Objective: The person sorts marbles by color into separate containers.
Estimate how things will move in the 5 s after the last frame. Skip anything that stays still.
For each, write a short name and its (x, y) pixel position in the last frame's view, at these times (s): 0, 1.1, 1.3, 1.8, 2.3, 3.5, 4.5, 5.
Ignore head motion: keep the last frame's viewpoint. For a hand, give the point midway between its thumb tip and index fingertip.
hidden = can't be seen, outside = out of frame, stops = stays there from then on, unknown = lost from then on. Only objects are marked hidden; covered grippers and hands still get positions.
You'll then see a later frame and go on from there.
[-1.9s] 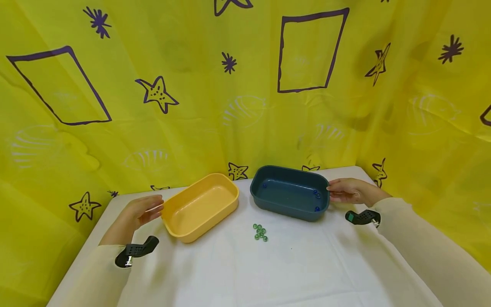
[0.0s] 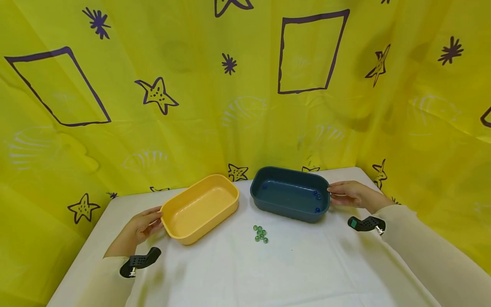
right hand: (330, 190) (320, 198) (311, 201) (294, 207) (282, 217) (269, 228) (267, 232) (267, 232)

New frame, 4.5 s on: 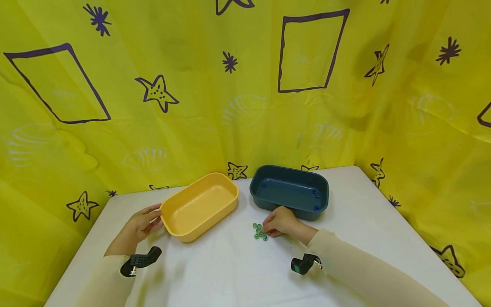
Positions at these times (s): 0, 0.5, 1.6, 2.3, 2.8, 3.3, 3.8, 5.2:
green glass marble: (263, 229) (263, 230) (265, 229) (262, 225) (253, 221) (244, 215) (237, 211) (223, 201)
right hand: (266, 230) (267, 230) (268, 228) (265, 225) (256, 220) (246, 214) (239, 209) (229, 200)

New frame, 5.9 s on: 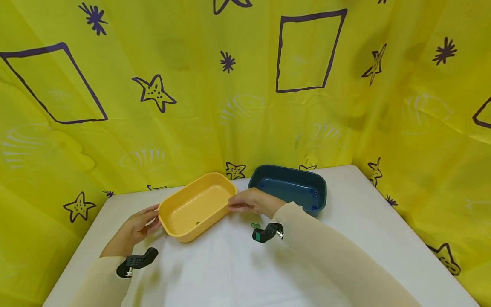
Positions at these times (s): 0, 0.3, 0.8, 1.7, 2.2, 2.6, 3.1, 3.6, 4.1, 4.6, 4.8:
right hand: (232, 203) (240, 207) (258, 218) (268, 232) (267, 234) (266, 236) (265, 237) (266, 237) (268, 235) (267, 233) (265, 232)

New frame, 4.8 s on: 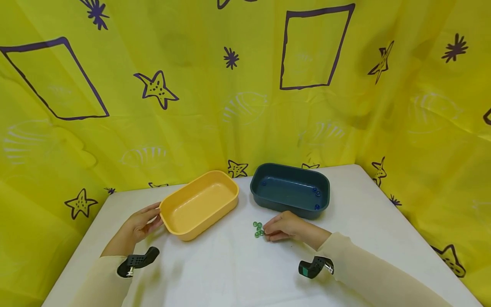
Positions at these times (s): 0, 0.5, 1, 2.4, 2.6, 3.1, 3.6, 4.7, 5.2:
green glass marble: (265, 232) (259, 224) (252, 217) (233, 203) (232, 202) (229, 199) (228, 202) (184, 222) (184, 222)
right hand: (267, 231) (262, 224) (255, 216) (236, 203) (234, 201) (231, 198) (232, 196) (255, 209) (265, 220)

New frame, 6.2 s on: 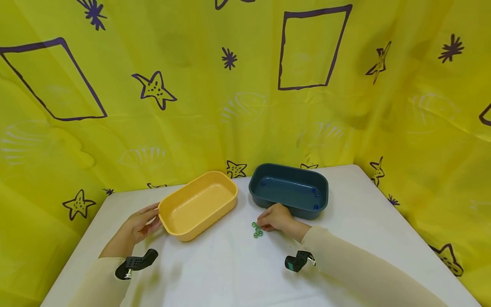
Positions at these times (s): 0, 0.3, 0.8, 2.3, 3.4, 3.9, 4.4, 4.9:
green glass marble: (259, 225) (258, 225) (258, 225) (256, 223) (242, 208) (237, 204) (232, 200) (228, 198)
right hand: (261, 224) (260, 225) (261, 225) (260, 222) (246, 206) (241, 202) (236, 198) (232, 197)

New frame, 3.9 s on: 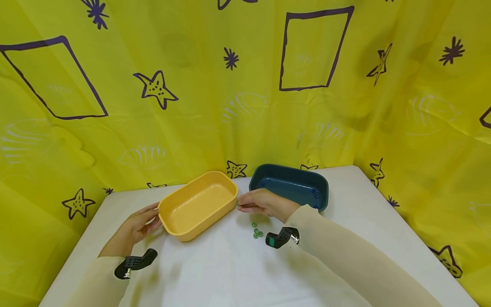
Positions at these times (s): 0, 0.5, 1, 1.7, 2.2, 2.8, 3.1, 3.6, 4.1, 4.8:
green glass marble: (239, 204) (234, 200) (230, 198) (227, 199) (203, 207) stops
right hand: (241, 202) (236, 198) (232, 197) (230, 196) (231, 197) (239, 198) (247, 205) (259, 215) (266, 224) (264, 231)

